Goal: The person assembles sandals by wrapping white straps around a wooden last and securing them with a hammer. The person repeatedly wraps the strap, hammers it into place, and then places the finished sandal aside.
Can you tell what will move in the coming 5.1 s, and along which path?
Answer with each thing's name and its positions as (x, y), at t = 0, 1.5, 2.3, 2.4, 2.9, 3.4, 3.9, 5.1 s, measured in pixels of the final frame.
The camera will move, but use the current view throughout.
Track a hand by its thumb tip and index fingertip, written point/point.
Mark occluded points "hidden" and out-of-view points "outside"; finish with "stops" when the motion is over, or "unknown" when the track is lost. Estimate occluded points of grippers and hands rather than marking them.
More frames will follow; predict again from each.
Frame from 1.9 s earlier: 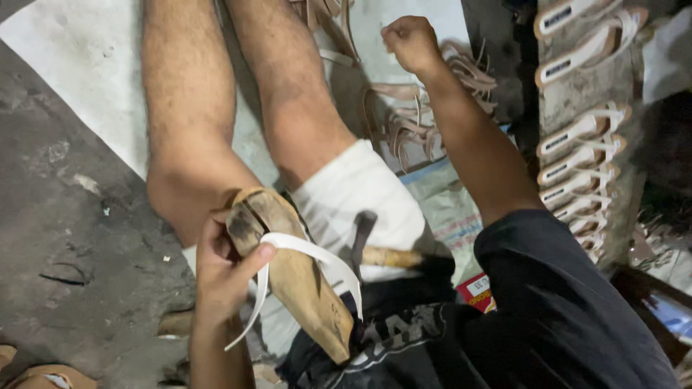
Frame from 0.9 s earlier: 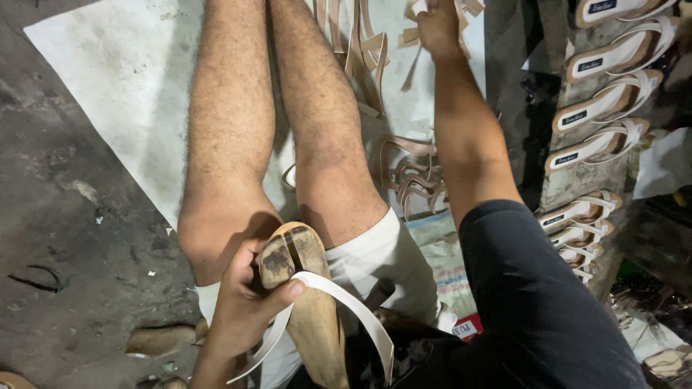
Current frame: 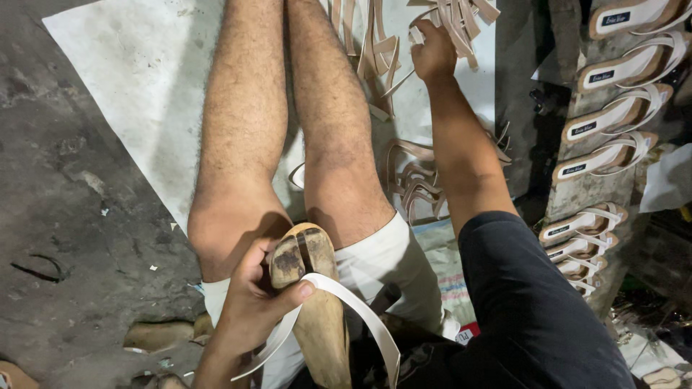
wooden shoe last: (316, 308) outside outside outside outside outside outside outside
cork sandal sole with white insole: (306, 229) outside outside outside outside outside outside outside
white strap: (322, 282) outside outside outside outside outside outside outside
white strap: (413, 54) outside outside outside outside outside outside outside
left hand: (311, 283)/(297, 252) outside/(276, 388) outside outside outside outside outside outside
right hand: (417, 44)/(413, 20) outside outside outside outside outside outside outside

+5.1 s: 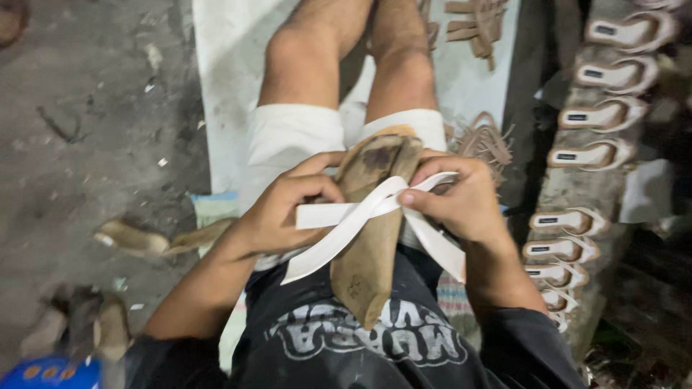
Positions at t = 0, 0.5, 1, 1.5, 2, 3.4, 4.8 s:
wooden shoe last: (370, 227) (375, 223) (382, 225) (377, 221) (370, 227) (357, 231) (393, 238)
cork sandal sole with white insole: (391, 132) (396, 134) (403, 140) (398, 139) (385, 144) (361, 147) (410, 170)
white strap: (389, 188) (390, 190) (393, 194) (385, 191) (373, 196) (351, 194) (399, 213)
white strap: (378, 207) (383, 207) (393, 212) (386, 211) (375, 216) (359, 208) (397, 223)
left hand: (341, 229)/(342, 208) (355, 196)/(347, 198) (366, 211)/(346, 201) (371, 205)/(352, 159) (356, 208)/(351, 165) (336, 198)/(329, 165) (378, 217)/(375, 180)
right hand: (403, 196)/(411, 187) (405, 208)/(412, 193) (412, 212)/(421, 200) (409, 206)/(418, 193) (412, 201)/(416, 192) (398, 185)/(392, 180) (426, 217)/(409, 190)

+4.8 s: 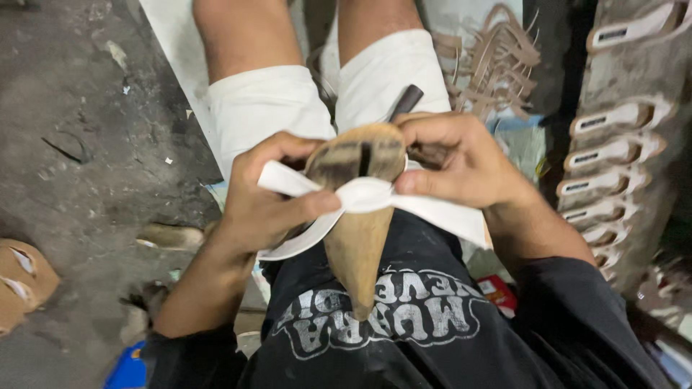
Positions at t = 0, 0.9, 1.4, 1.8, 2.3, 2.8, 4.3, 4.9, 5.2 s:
wooden shoe last: (360, 221) (364, 239) (357, 253) (368, 232) (354, 204) (361, 211) (391, 222) (396, 234) (414, 226)
cork sandal sole with white insole: (365, 133) (386, 141) (379, 163) (382, 131) (352, 98) (368, 110) (365, 171) (385, 190) (397, 193)
white strap: (362, 189) (388, 195) (380, 220) (361, 199) (351, 160) (361, 173) (391, 179) (399, 207) (409, 199)
white strap: (362, 202) (355, 172) (357, 191) (350, 177) (328, 165) (341, 174) (397, 140) (423, 165) (442, 149)
left hand: (341, 197)/(332, 151) (341, 155)/(338, 156) (351, 170)/(350, 164) (381, 142)/(411, 117) (340, 201)/(327, 204) (333, 204)/(328, 217) (344, 191)/(356, 196) (352, 204)/(357, 208) (362, 206)/(364, 206)
right hand: (389, 194)/(367, 159) (392, 168)/(386, 138) (391, 202)/(378, 162) (357, 175)/(359, 143) (386, 128)/(394, 100) (394, 202)/(414, 212) (419, 103)/(427, 104) (460, 128)/(460, 114) (484, 114)/(462, 110)

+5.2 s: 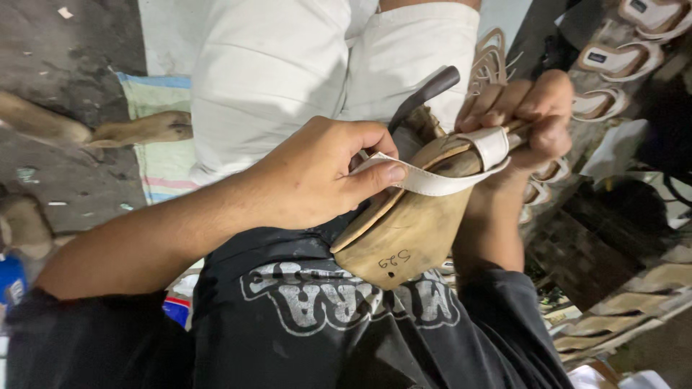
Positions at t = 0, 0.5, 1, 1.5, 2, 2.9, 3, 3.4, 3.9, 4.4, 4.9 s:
wooden shoe last: (422, 211) (424, 189) (427, 160) (333, 133) (333, 156) hidden hidden hidden hidden hidden hidden
cork sandal sole with white insole: (416, 171) (455, 265) (493, 48) (376, 122) (364, 117) (365, 74) (377, 68) (381, 57) outside outside outside
white strap: (443, 185) (442, 309) (473, 120) (348, 122) (338, 152) (355, 110) (370, 98) (373, 91) outside outside outside
white strap: (489, 146) (530, 305) (447, 85) (359, 92) (348, 113) (347, 21) (348, 19) outside outside outside outside
hammer with wooden handle: (427, 113) (427, 113) (427, 113) (427, 113) (427, 113) (427, 113) (427, 113) (427, 113) (446, 129) (643, 245) (602, 258)
left hand: (399, 176)/(387, 174) (419, 284)/(427, 229) (425, 181)/(427, 81) (316, 137)/(356, 80) (313, 158)/(355, 102) (379, 108)/outside (388, 109)/(381, 5) (395, 81)/outside outside outside outside
right hand: (558, 130)/(530, 115) (633, 346)/(615, 312) (535, 120)/(557, 87) (404, 152)/(402, 144) (383, 154)/(379, 146) (376, 126)/(354, 104) (377, 116)/(366, 92) (389, 108)/(377, 82) (420, 146)/(434, 116) (574, 200)/(553, 164) (505, 156)/(478, 153)

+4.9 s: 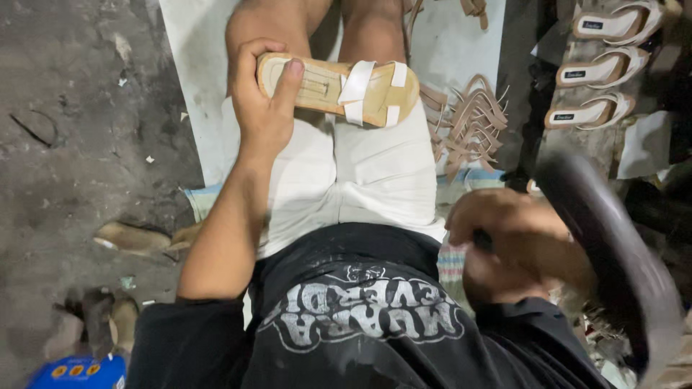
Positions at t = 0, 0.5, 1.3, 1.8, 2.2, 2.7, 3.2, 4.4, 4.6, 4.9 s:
cork sandal sole with white insole: (337, 89) (323, 102) (319, 99) (318, 108) (328, 100) (356, 97) (377, 89) (396, 87) (524, 110) (337, 137)
white strap: (355, 90) (353, 100) (360, 94) (359, 101) (361, 97) (364, 99) (373, 94) (376, 104) (370, 118) (322, 138)
white strap: (399, 77) (393, 87) (400, 81) (396, 91) (399, 84) (403, 85) (415, 83) (400, 76) (408, 120) (316, 117)
hammer with wooden handle: (568, 259) (512, 251) (503, 229) (378, 143) (404, 148) (430, 149) (523, 165) (394, 208) (403, 209) (403, 209)
left hand: (295, 69)/(278, 57) (299, 70)/(281, 58) (304, 72)/(286, 56) (310, 75)/(289, 61) (307, 71)/(288, 59) (306, 64)/(292, 55) (305, 63)/(289, 51) (370, 131)/(389, 56) (408, 160)/(408, 62) (231, 152)/(315, 56)
right hand: (435, 194)/(426, 196) (445, 210)/(417, 210) (455, 189)/(415, 197) (385, 163)/(383, 177) (399, 175)/(398, 191) (452, 164)/(414, 178) (527, 191)/(482, 186) (414, 207)/(420, 185) (420, 184)/(454, 134) (375, 198)/(391, 149)

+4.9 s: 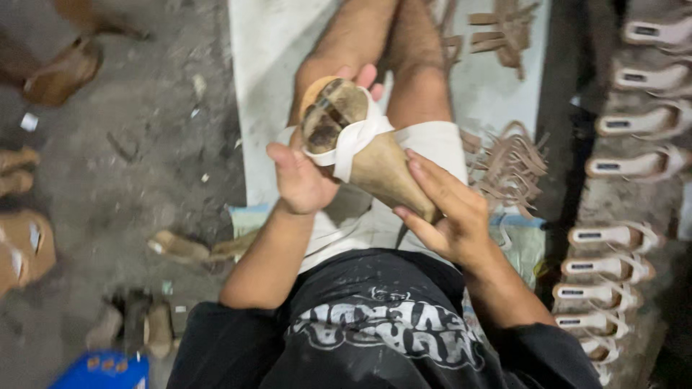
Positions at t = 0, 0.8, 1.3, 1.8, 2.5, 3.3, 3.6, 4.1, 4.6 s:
wooden shoe last: (368, 153) (363, 222) (380, 220) (380, 220) (380, 220) (380, 220) (380, 220) (380, 220) (366, 169)
cork sandal sole with white insole: (341, 119) (223, 123) (356, 113) (392, 101) (650, 232) outside stops
white strap: (351, 149) (170, 134) (318, 131) (337, 123) (564, 193) outside stops
white strap: (348, 132) (164, 103) (329, 102) (351, 94) (578, 182) outside stops
cork sandal sole with white insole: hidden hidden hidden hidden hidden hidden hidden (362, 107) (254, 119)
left hand: (274, 150)/(349, 81) (118, 122)/(188, 64) (226, 94)/(304, 77) (244, 87)/(322, 65) (403, 162)/(407, 153) (412, 155)/(420, 152) (410, 162)/(413, 150) (341, 103)/(360, 55) (198, 74)/(248, 28)
right hand: (397, 208)/(411, 160) (394, 263)/(379, 215) (437, 163)/(412, 190) (443, 159)/(411, 183) (584, 229)/(587, 224) (590, 180)/(589, 172) outside (404, 240)/(408, 206) (400, 206)/(399, 175)

